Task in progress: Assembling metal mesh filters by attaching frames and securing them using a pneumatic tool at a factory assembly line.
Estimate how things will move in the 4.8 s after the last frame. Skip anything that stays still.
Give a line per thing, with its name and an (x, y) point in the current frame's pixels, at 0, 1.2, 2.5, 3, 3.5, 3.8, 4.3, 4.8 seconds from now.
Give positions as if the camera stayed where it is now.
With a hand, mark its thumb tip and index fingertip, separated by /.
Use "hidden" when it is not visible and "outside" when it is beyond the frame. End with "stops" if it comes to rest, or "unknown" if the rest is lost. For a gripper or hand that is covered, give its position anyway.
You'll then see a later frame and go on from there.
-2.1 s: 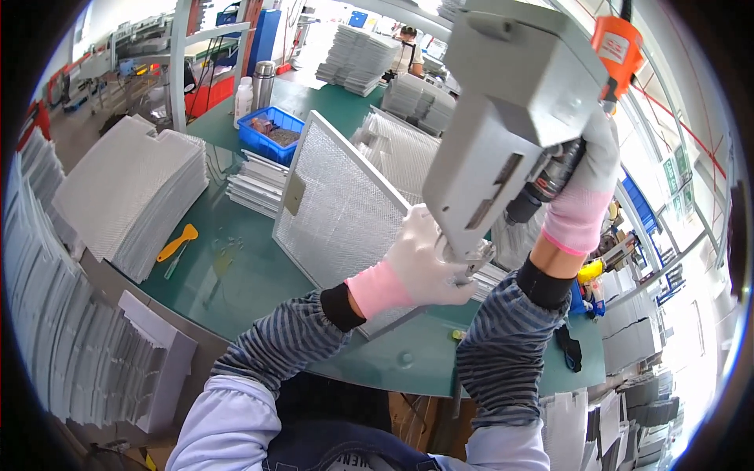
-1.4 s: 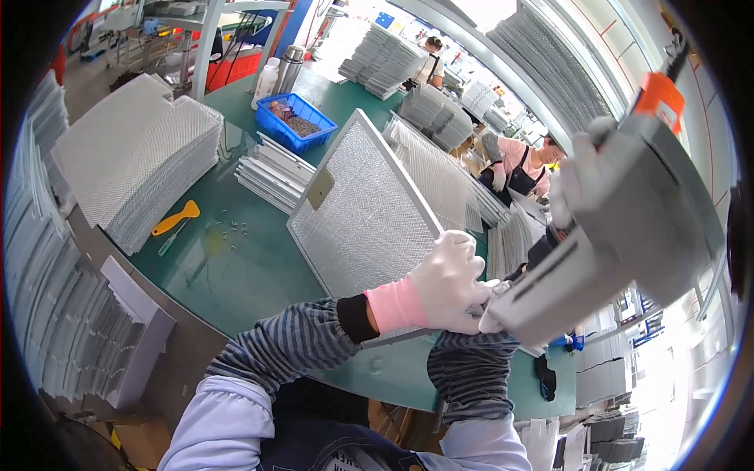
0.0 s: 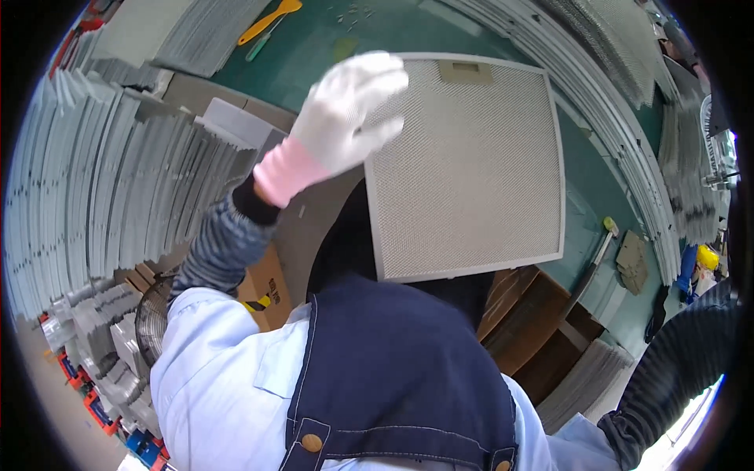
orange power screwdriver with gray screw feeder: hidden hidden (701, 191) (580, 27) hidden hidden hidden hidden
framed metal mesh filter: (465, 167) (539, 222) (491, 210) (518, 204) (681, 245) (619, 109) (492, 202) (471, 188)
small mallet with yellow tip: (595, 259) (595, 259) (595, 259) (595, 259) (595, 259) (598, 248) (602, 235) (585, 248)
left hand: (397, 128)/(407, 84) (522, 188)/(550, 178) (533, 193)/(538, 181) (492, 162)/(513, 128) unknown

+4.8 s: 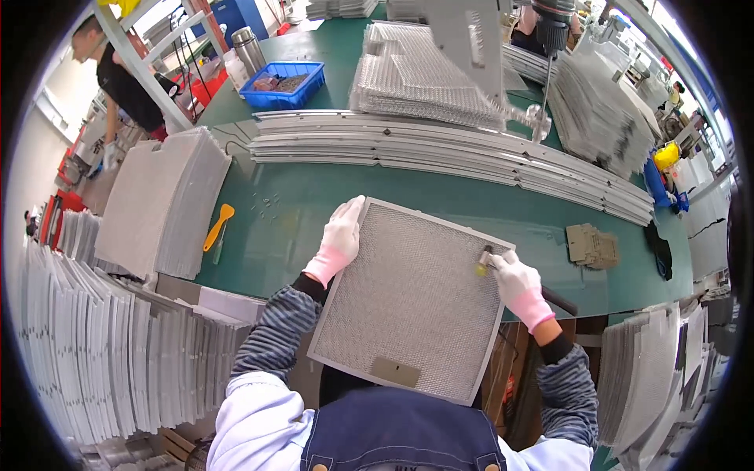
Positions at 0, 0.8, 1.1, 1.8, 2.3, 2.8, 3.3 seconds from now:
framed metal mesh filter: (412, 297) (415, 298) (420, 304) (580, 216) (422, 221) (266, 58) hidden
small mallet with yellow tip: (524, 283) (563, 268) (563, 268) (563, 268) (563, 268) (563, 268) hidden
left hand: (353, 220)/(360, 195) (336, 277)/(351, 263) (331, 271)/(347, 256) (444, 286)/(437, 225) (316, 229)/(321, 227) (119, 249)/(120, 235) unknown
right hand: (497, 270)/(492, 260) (520, 297)/(510, 275) (510, 341)/(506, 327) (614, 246)/(594, 219) (511, 282)/(505, 282) (506, 255)/(486, 224) (386, 289)/(368, 263)

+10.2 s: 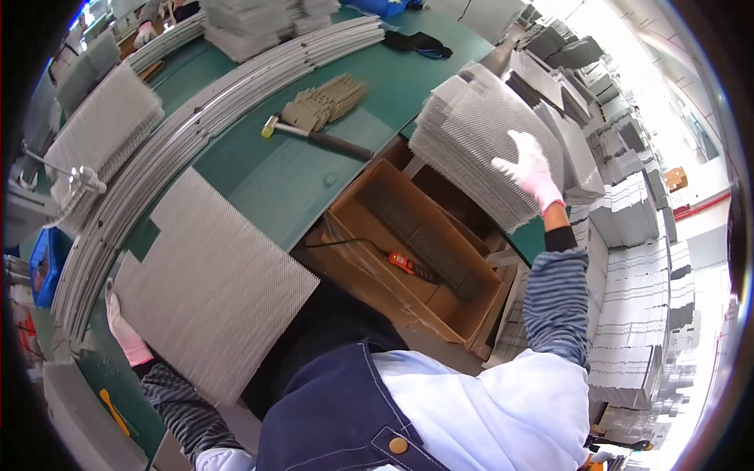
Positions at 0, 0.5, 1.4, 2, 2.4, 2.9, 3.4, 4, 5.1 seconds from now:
notched metal mesh sheet: (212, 288) (212, 283) (207, 287) (201, 299) (199, 306) (152, 291) (228, 340) (230, 331) (263, 303)
notched metal mesh sheet: (495, 135) (497, 130) (324, 119) (211, 286) (209, 299) hidden hidden hidden hidden
left hand: (110, 294)/(113, 276) (108, 295)/(111, 277) (109, 288)/(117, 270) (113, 287)/(122, 272) (124, 290)/(119, 272) (85, 324)/(81, 312) (124, 350)/(119, 332) (188, 304)/(187, 299) (201, 289)/(188, 248)
right hand: (495, 162)/(513, 131) (495, 159)/(511, 127) (599, 58)/(581, 33) (252, 191)/(245, 186) (254, 200)/(248, 193) (234, 259)/(224, 238) (339, 299)/(322, 289) (222, 250)/(221, 243) (184, 246)/(178, 243)

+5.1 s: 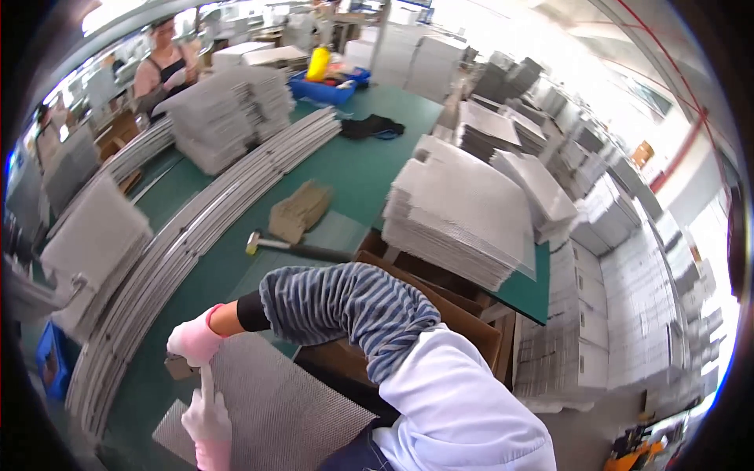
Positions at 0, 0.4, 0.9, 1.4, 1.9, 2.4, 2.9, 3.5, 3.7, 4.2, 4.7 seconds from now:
notched metal mesh sheet: (277, 406) (251, 432) (238, 436) (241, 442) (238, 448) (237, 456) (250, 440) (243, 445) (226, 444) hidden (220, 425)
gray-brown handle plate: (180, 366) (182, 356) (197, 369) (193, 377) (203, 387) (202, 384) (206, 376) (199, 379) (197, 370) (30, 329) (283, 363)
left hand: (216, 397)/(199, 363) (221, 389)/(205, 357) (187, 400)/(170, 382) (194, 401)/(189, 396) (190, 401)/(188, 390) (186, 399)/(186, 388) (162, 388)/(142, 369) (203, 418)/(169, 400) (191, 451)/(176, 441) unknown
right hand: (193, 361)/(187, 356) (184, 354)/(177, 345) (194, 366)/(188, 366) (197, 372)/(193, 372) (225, 389)/(207, 375) (222, 393)/(219, 382) (229, 384)/(191, 358) (211, 392)/(184, 368) (197, 372)/(183, 362) unknown

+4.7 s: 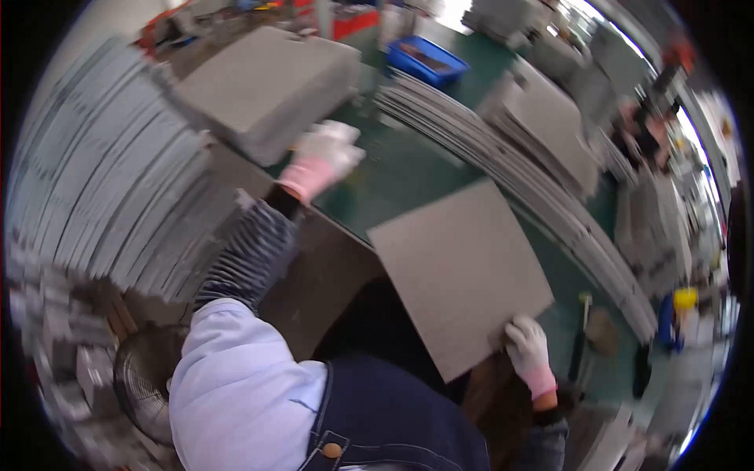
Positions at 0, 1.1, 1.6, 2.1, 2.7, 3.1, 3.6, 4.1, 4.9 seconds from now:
notched metal mesh sheet: (462, 277) (462, 256) (462, 256) (462, 256) (462, 256) (462, 256) (453, 257) (503, 262) (445, 305)
gray-brown handle plate: (504, 336) (497, 303) (497, 304) (486, 310) (494, 307) (494, 307) (490, 304) (568, 259) (492, 256)
small green screwdriver: hidden (483, 299) (478, 307) (459, 314) (360, 191) (312, 155) stops
left hand: (363, 161)/(357, 146) (473, 305)/(489, 292) (464, 319)/(480, 302) (448, 325)/(466, 309) (371, 204)/(380, 190) (445, 241)/(468, 214) (460, 296)/(488, 266) (439, 261)/(466, 251) (368, 305)/(366, 303)
right hand: (510, 346)/(510, 331) (499, 323)/(505, 299) (498, 324)/(502, 301) (491, 329)/(494, 304) (498, 325)/(503, 302) (503, 319)/(502, 302) (501, 318)/(501, 298) (536, 322)/(569, 290) (467, 387)/(465, 375)

